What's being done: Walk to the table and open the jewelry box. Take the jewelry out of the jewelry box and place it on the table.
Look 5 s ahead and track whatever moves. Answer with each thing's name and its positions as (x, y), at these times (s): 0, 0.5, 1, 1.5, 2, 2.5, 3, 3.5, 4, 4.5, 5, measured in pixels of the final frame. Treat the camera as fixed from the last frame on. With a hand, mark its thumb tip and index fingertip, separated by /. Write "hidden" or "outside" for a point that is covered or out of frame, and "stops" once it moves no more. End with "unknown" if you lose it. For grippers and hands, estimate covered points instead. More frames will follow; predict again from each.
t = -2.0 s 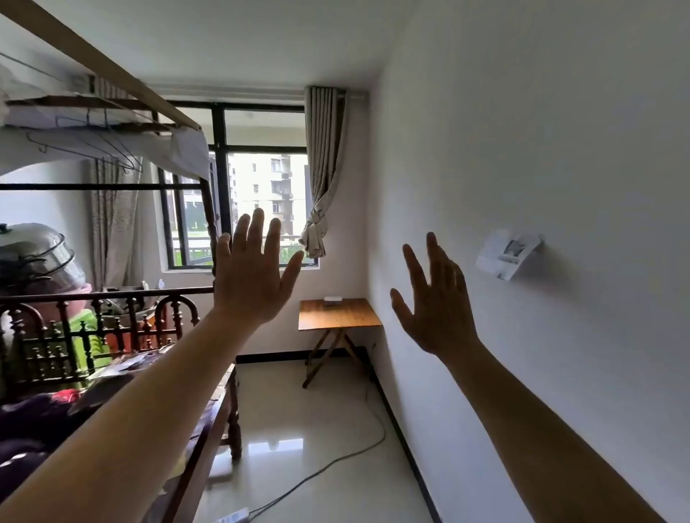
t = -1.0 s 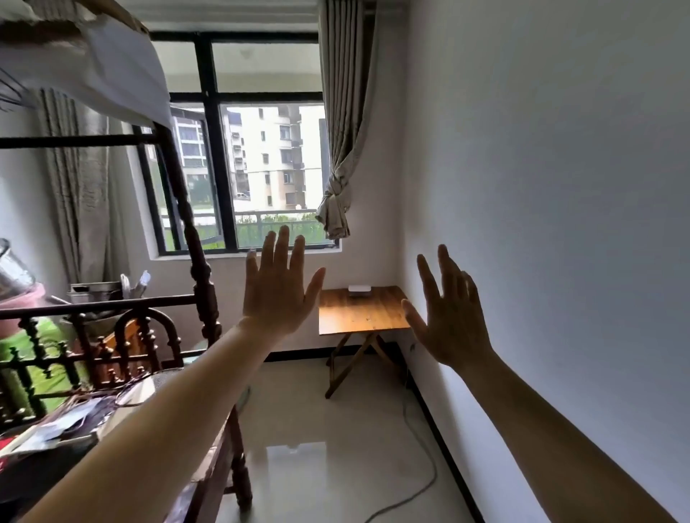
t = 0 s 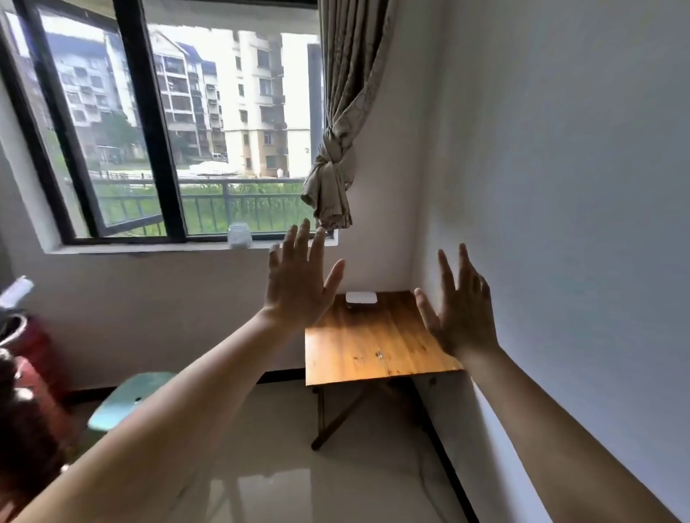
clear plastic jewelry box with white lid: (361, 300) (361, 300) (361, 300) (361, 300) (361, 300) (361, 299) (353, 314) stops
left hand: (341, 259)/(318, 228) (344, 229)/(330, 215) (335, 238)/(328, 229) (352, 265)/(347, 260) (356, 280)/(351, 277) (351, 296)/(347, 294) (343, 309)/(339, 308) (335, 312)/(332, 314) (338, 317)/(336, 319) stops
right hand: (421, 288)/(444, 250) (398, 248)/(410, 228) (371, 246)/(380, 231) (379, 269)/(387, 259) (377, 286)/(384, 279) (370, 308)/(376, 298) (357, 321)/(367, 314) (358, 319)/(367, 317) (363, 296)/(367, 294) (362, 304)/(365, 302) (353, 313)/(355, 314)

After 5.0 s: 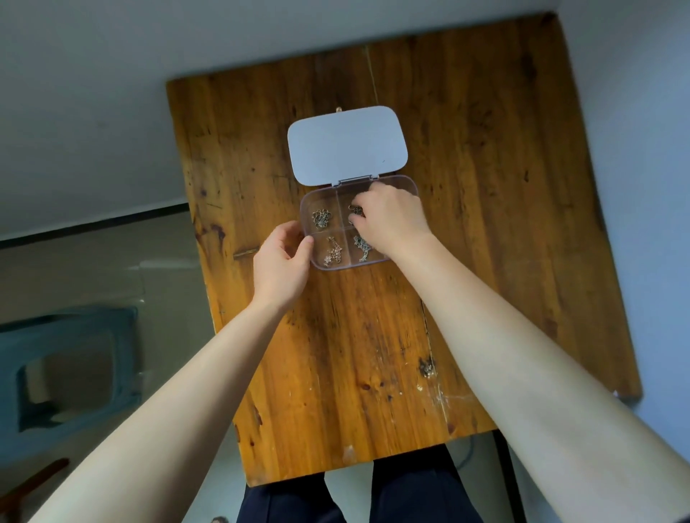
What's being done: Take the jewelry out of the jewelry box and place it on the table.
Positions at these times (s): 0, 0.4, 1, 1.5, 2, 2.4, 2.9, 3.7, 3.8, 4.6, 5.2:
chunky silver chain with round charm: (320, 218) (320, 218) (323, 243) (326, 267) (352, 369) stops
silver link chain: (355, 210) (370, 221) (397, 238) (400, 272) (374, 334) stops
small pale rose-gold jewelry piece: (332, 252) (332, 252) (332, 252) (332, 252) (332, 252) (332, 252) (330, 261) (325, 276) (325, 278) (336, 329) (336, 329)
thin silver pendant necklace: (362, 247) (362, 247) (362, 247) (362, 247) (362, 247) (362, 247) hidden hidden hidden (357, 258) (370, 339)
left hand: (307, 234)/(301, 222) (310, 219)/(319, 213) (305, 216)/(309, 216) (326, 279)/(333, 279) (329, 345)/(323, 330) (327, 283)/(325, 252) (318, 264)/(334, 242) (323, 266)/(317, 268) (319, 278)/(313, 277) (330, 313)/(315, 257) (308, 323)/(312, 258)
right hand: (353, 208)/(357, 196) (359, 212)/(358, 203) (415, 229)/(412, 220) (419, 264)/(414, 252) (386, 332)/(384, 318) (370, 271)/(365, 246) (375, 265)/(350, 245) (365, 264)/(351, 262) (365, 265)/(350, 261) (356, 262)/(357, 255) (379, 332)/(371, 313)

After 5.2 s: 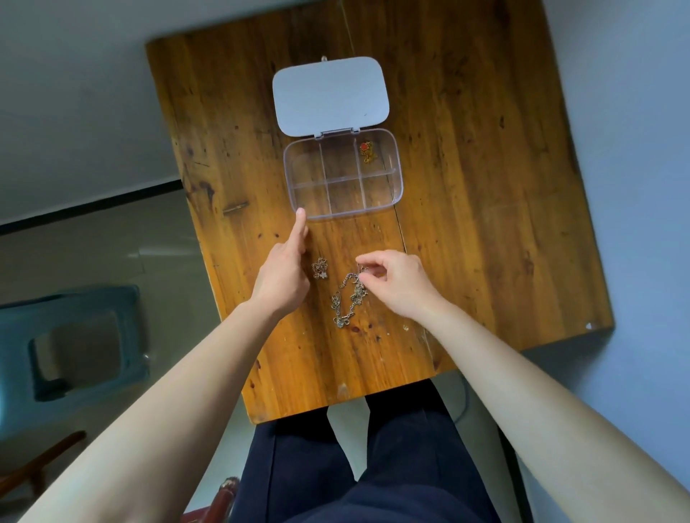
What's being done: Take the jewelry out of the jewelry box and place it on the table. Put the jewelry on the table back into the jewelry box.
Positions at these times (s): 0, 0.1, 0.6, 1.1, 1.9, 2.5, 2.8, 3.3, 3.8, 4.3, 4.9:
silver link chain: (354, 280) (354, 280) (354, 280) (354, 280) (354, 280) (354, 280) (366, 290) (393, 284) (413, 241) (408, 185) (376, 182)
small pale rose-gold jewelry piece: (320, 269) (320, 269) (320, 269) (320, 269) (320, 269) (320, 269) (320, 269) (331, 288) (320, 276) (309, 247) (312, 197)
thin silver pendant necklace: (359, 289) (364, 265) (367, 246) stops
gold necklace with red pendant: (367, 151) (367, 151) (367, 151) (376, 196) (391, 267) stops
left hand: (298, 271)/(297, 206) (299, 273)/(298, 207) (298, 273)/(299, 207) (298, 271)/(298, 207) (300, 275)/(299, 210) (323, 319)/(323, 280) (320, 312)/(319, 298) (320, 285)/(315, 288) (315, 279)/(313, 284) (308, 250)/(305, 237) (304, 198)/(304, 190)
right hand: (363, 274)/(356, 258) (367, 245)/(360, 233) (377, 170)/(371, 141) (375, 158)/(371, 152) (394, 270)/(391, 258) (370, 301)/(375, 291) (384, 295)/(380, 298) (442, 254)/(426, 288) (468, 184)/(472, 241) (458, 107)/(459, 166) (387, 181)/(377, 185)

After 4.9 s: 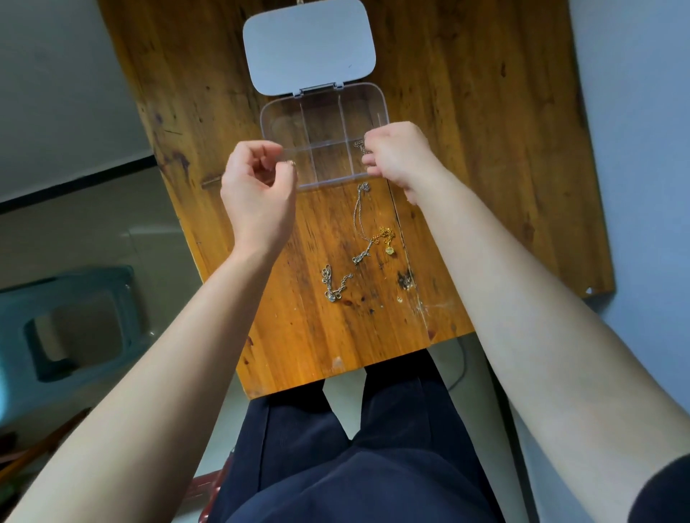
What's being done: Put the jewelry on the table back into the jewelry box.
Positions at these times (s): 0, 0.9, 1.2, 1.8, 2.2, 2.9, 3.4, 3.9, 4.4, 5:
chunky silver chain with round charm: (333, 288) (333, 288) (333, 288) (339, 282) (334, 184) (335, 169) stops
silver link chain: (362, 145) (366, 158) stops
thin silver pendant necklace: (359, 217) (359, 217) (359, 217) (363, 203) (381, 188) (412, 88) (362, 115) (358, 128) stops
gold necklace with red pendant: (386, 240) (386, 240) (386, 240) (386, 240) (386, 240) (386, 240) (386, 240) (386, 240) (384, 245) (485, 203)
left hand: (282, 165)/(281, 156) (306, 258)/(302, 238) (345, 298)/(324, 269) (328, 284)/(329, 282) (321, 169)/(323, 162) (308, 172)/(290, 144) (311, 168)/(286, 159) (312, 167)/(287, 154) (324, 246)/(305, 213) (379, 237)/(384, 204)
right hand: (374, 143)/(365, 148) (365, 251)/(358, 240) (362, 276)/(365, 264) (374, 218)/(373, 217) (398, 183)/(402, 171) (426, 65)/(425, 49) (375, 80)/(370, 67) (389, 130)/(383, 120) (378, 255)/(388, 232) (490, 193)/(493, 189)

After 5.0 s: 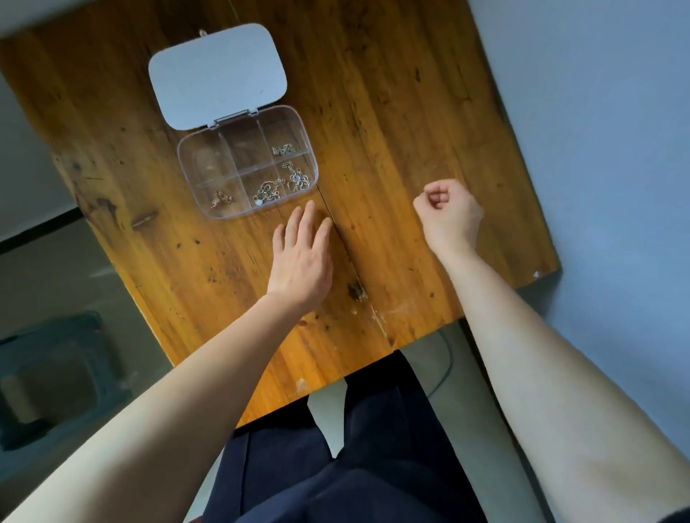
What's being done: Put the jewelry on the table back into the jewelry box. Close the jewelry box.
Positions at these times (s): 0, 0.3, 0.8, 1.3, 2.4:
clear plastic jewelry box with white lid: (245, 148) (245, 148) (245, 148) (248, 150) (254, 164)
gold necklace with red pendant: (420, 205) (465, 179) stops
left hand: (323, 253)/(323, 220) (343, 246)/(344, 215) (321, 198)/(322, 190) (170, 99)/(141, 95) (178, 197)/(188, 179)
right hand: (422, 196)/(424, 191) (451, 178)/(466, 167) (402, 167)/(412, 148) (283, 85)/(296, 58) (323, 158)/(314, 141)

